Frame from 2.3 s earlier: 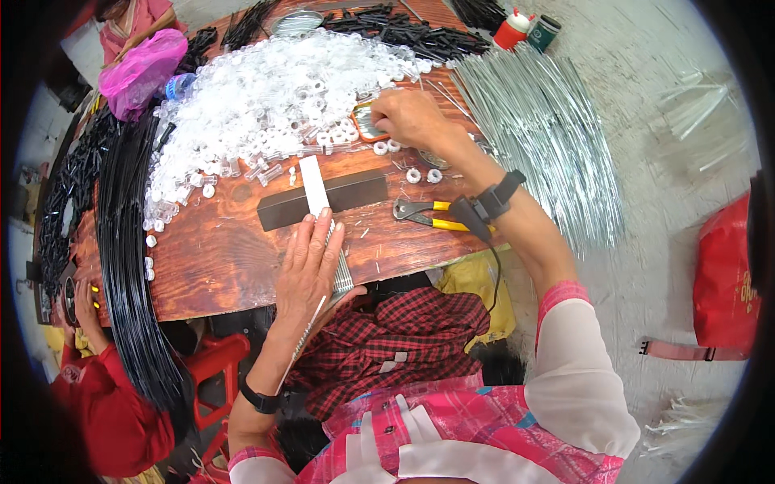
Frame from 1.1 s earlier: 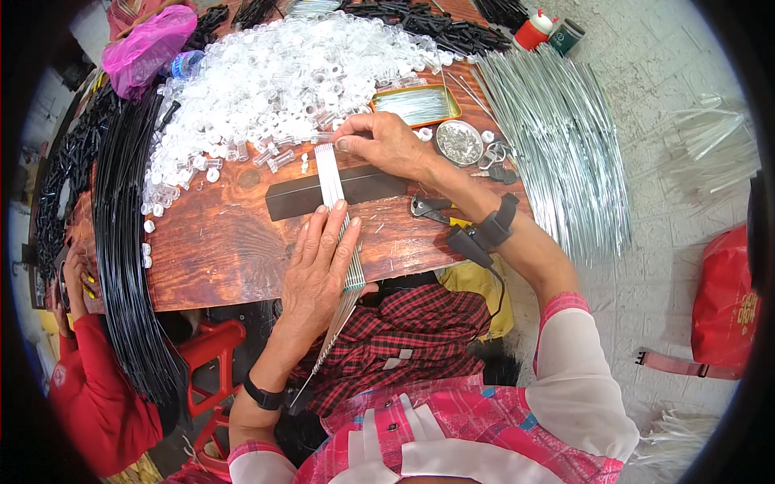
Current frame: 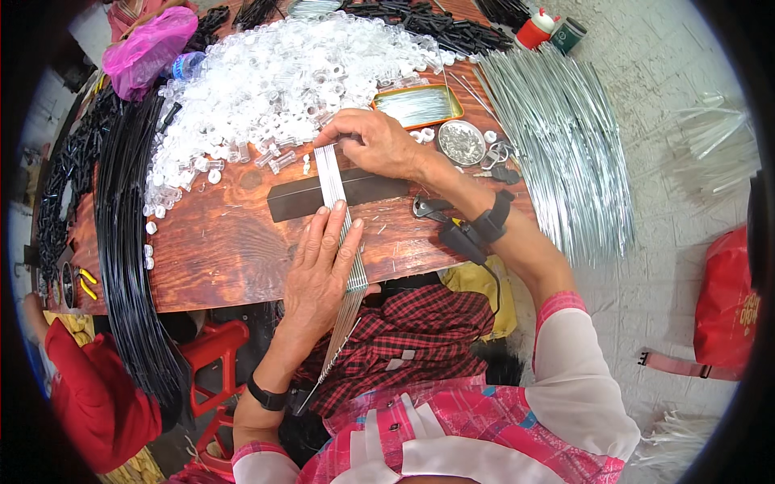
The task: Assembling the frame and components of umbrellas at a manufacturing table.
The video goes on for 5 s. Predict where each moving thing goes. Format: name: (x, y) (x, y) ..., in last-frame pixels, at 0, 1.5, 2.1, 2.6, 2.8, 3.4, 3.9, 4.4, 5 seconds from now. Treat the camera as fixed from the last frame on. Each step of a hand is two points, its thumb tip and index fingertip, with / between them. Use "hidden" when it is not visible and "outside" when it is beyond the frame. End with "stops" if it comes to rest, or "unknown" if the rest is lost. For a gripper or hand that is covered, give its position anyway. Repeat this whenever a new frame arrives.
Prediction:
bundle of metal umbrella ribs: (354, 260) (346, 254) (506, 178) (370, 267) (357, 255) (339, 258) (350, 243) (351, 248) (375, 256)
left hand: (378, 291)/(357, 223) (352, 273)/(364, 218) (368, 271)/(386, 255) (392, 352)/(401, 334) (400, 341)/(402, 324) (385, 330)/(386, 327) (392, 327)/(377, 285) (385, 326)/(374, 302) (248, 220)/(254, 217)
right hand: (350, 146)/(323, 145) (356, 297)/(345, 280) (457, 311)/(443, 294) (380, 311)/(379, 302) (368, 299)/(368, 292) (358, 291)/(336, 296) (377, 279)/(340, 289) (360, 289)/(343, 301) (377, 276)/(360, 297)

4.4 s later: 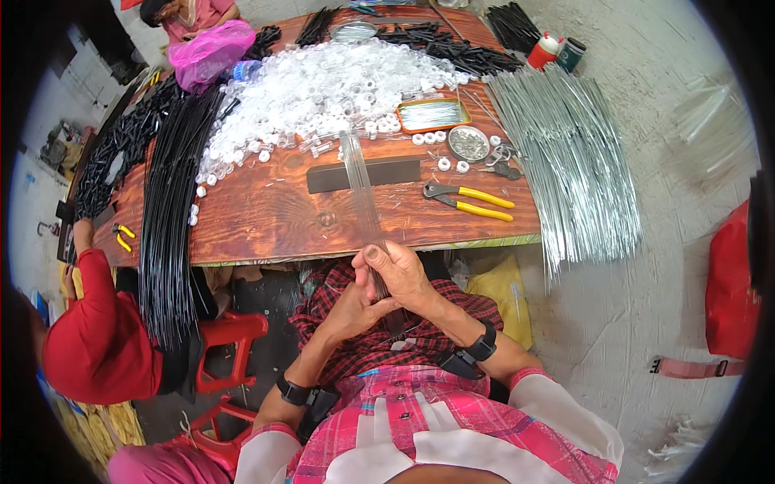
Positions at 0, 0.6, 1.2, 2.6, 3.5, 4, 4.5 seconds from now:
bundle of metal umbrella ribs: (369, 224) (388, 227) (373, 215) (360, 247) (360, 244) (356, 244) (353, 246)
short thin tie wire: hidden hidden hidden (334, 149) (329, 150) (323, 153) (318, 156)
left hand: (394, 304)/(387, 284) (288, 190)/(292, 192) (274, 154)/(267, 151) (287, 172)/(296, 134) (293, 172)/(299, 138) (294, 174)/(301, 144) (289, 177)/(294, 145)
right hand: (371, 248)/(357, 264) (388, 241)/(372, 264) (378, 240)/(364, 264) (364, 267)/(352, 287) (365, 268)/(352, 288) (362, 268)/(350, 288) (358, 270)/(346, 288)

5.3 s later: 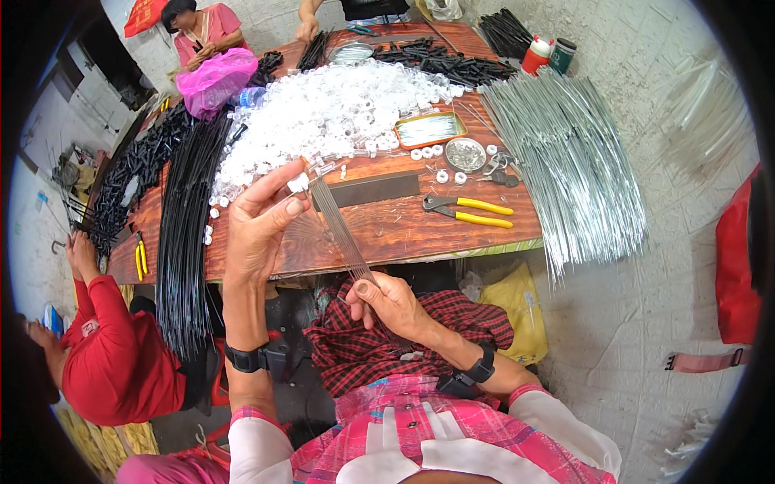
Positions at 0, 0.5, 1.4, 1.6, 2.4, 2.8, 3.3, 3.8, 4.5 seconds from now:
bundle of metal umbrella ribs: (354, 260) (351, 264) (340, 265) (341, 267) (344, 261) (355, 256) (349, 263) (351, 267) (343, 280)
white plastic notched hub: (298, 183) (297, 188) (283, 191) (282, 192) (289, 199) (299, 198) (293, 206) (294, 201) (281, 198)
short thin tie wire: (316, 178) (311, 184) (295, 188) (296, 189) (309, 188) (316, 187) (317, 186) (317, 185) (303, 189)
left hand: (300, 202)/(297, 166) (300, 200)/(296, 172) (289, 202)/(283, 176) (286, 203)/(284, 177) (292, 215)/(289, 192) (278, 222)/(290, 191) (259, 228)/(286, 190) (267, 221)/(286, 182) (282, 212)/(277, 179)
right hand: (360, 281)/(353, 301) (361, 284)/(350, 305) (356, 282)/(338, 301) (357, 284)/(336, 300) (355, 282)/(350, 300) (359, 278)/(354, 293) (358, 289)/(353, 304) (361, 286)/(353, 306) (355, 286)/(336, 307)

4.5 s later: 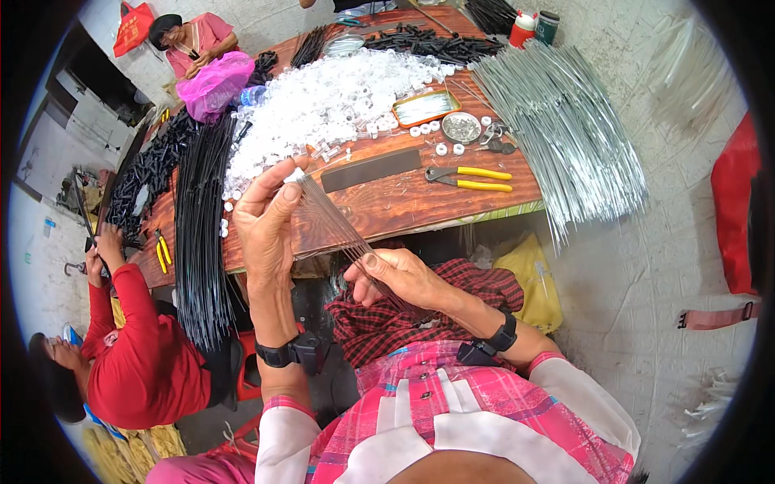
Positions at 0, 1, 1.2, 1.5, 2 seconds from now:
left hand: (297, 189)/(290, 161) (290, 193)/(285, 166) (294, 190)/(287, 165) (290, 196)/(283, 171) (281, 202)/(277, 174)

